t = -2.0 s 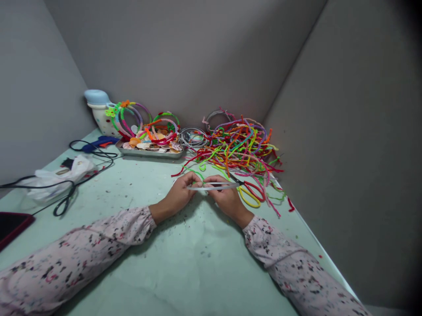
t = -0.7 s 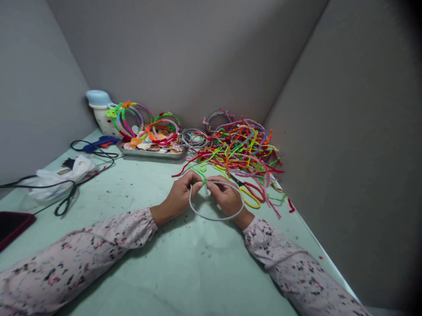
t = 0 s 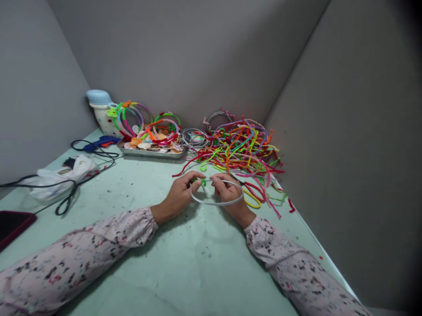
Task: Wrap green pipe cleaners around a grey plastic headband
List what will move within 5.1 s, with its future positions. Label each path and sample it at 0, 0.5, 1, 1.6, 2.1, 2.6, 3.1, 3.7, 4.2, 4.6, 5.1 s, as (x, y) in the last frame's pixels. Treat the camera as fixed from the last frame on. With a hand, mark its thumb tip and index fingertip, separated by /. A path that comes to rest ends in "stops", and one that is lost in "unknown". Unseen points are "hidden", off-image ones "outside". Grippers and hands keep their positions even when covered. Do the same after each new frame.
grey plastic headband: (217, 204) (214, 210) (213, 208) (201, 186) (186, 159) (200, 160) (200, 162) (201, 162) (204, 162) (215, 158) (237, 162)
green pipe cleaner: (204, 183) (203, 184) (204, 185) (202, 183) (209, 192) (212, 197) (217, 199) (219, 198) (217, 197) (221, 195) (225, 193)
left hand: (203, 181)/(205, 180) (203, 182)/(204, 183) (202, 182)/(204, 186) (200, 177)/(199, 185) (200, 177)/(199, 186) (201, 179)/(198, 186) (203, 185)/(201, 190) (204, 187)/(201, 193) (204, 186)/(203, 191) (206, 188)/(208, 188) (205, 184)/(204, 184)
right hand: (214, 178)/(211, 181) (214, 179)/(211, 182) (213, 179)/(210, 183) (206, 186)/(201, 183) (214, 183)/(204, 187) (212, 181)/(215, 176) (212, 179)/(212, 185) (212, 180)/(210, 183) (212, 179)/(210, 183) (216, 176)/(215, 179) (220, 174)/(222, 178)

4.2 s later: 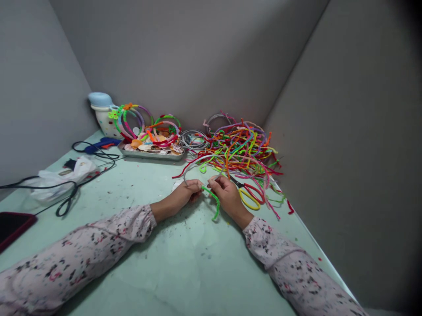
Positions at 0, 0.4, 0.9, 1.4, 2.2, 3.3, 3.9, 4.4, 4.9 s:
grey plastic headband: (203, 163) (214, 160) (236, 164) (232, 174) (214, 181) (209, 166) (210, 162) (211, 162) (217, 183)
green pipe cleaner: (216, 198) (220, 196) (224, 194) (222, 193) (218, 204) (213, 198) (215, 198) (217, 198) (227, 199)
right hand: (211, 181)/(210, 185) (215, 178)/(215, 181) (219, 175)/(221, 180) (218, 176)/(219, 179) (211, 179)/(212, 182) (206, 185)/(206, 183) (206, 185)/(207, 183) (206, 186)/(207, 184) (206, 187)/(209, 188)

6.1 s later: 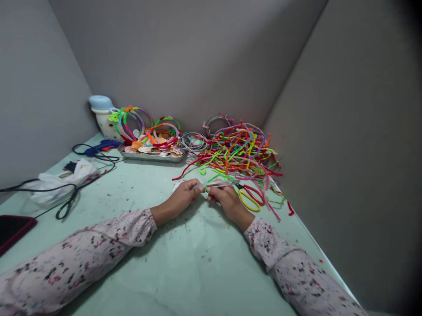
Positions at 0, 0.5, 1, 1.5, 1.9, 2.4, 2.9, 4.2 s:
grey plastic headband: (216, 183) (211, 167) (210, 163) (210, 165) (211, 173) (212, 178) (213, 183) (211, 185)
green pipe cleaner: (219, 176) (213, 173) (212, 173) (211, 174) (211, 177) (203, 186) stops

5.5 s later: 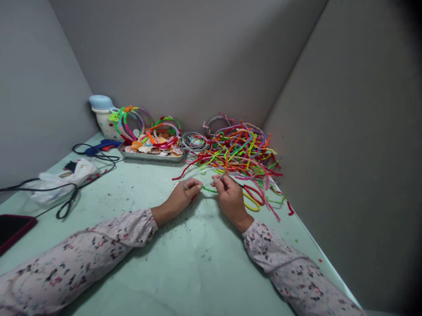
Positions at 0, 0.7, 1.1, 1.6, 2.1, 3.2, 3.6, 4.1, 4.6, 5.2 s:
grey plastic headband: (202, 169) (200, 172) (200, 168) (203, 160) (201, 161) (206, 165) (207, 167) (209, 182) (211, 187) (210, 175)
green pipe cleaner: (210, 190) (209, 193) (210, 192) (213, 192) (217, 200) (223, 204) (228, 200) (228, 184) (223, 180) (217, 177)
right hand: (216, 179)/(213, 180) (216, 180)/(211, 183) (216, 180)/(212, 183) (218, 178)/(215, 183) (214, 187)/(211, 184) (209, 191)/(208, 189) (208, 193)/(209, 190) (208, 190)/(210, 194) (208, 189)/(211, 195) (207, 188)/(209, 191)

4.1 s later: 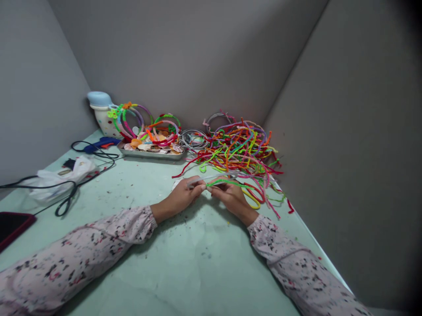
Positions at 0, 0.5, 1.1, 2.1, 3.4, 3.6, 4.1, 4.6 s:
grey plastic headband: (210, 179) (211, 184) (210, 172) (211, 172) (205, 163) (205, 162) (205, 159) (206, 159)
green pipe cleaner: (228, 182) (223, 178) (217, 174) (215, 173) (213, 173) stops
right hand: (208, 187)/(210, 191) (208, 187)/(211, 192) (208, 185)/(209, 189) (209, 185)/(210, 189) (207, 186)/(211, 180) (207, 187)/(209, 183) stops

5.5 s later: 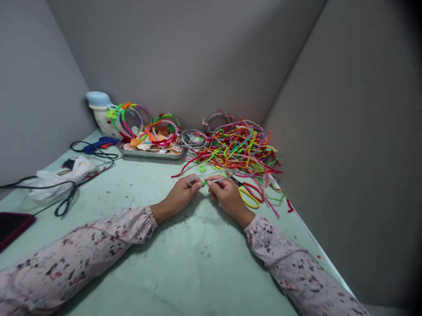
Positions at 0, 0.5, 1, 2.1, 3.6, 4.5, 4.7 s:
green pipe cleaner: (204, 183) (204, 184) (205, 184) (207, 187) (216, 204) stops

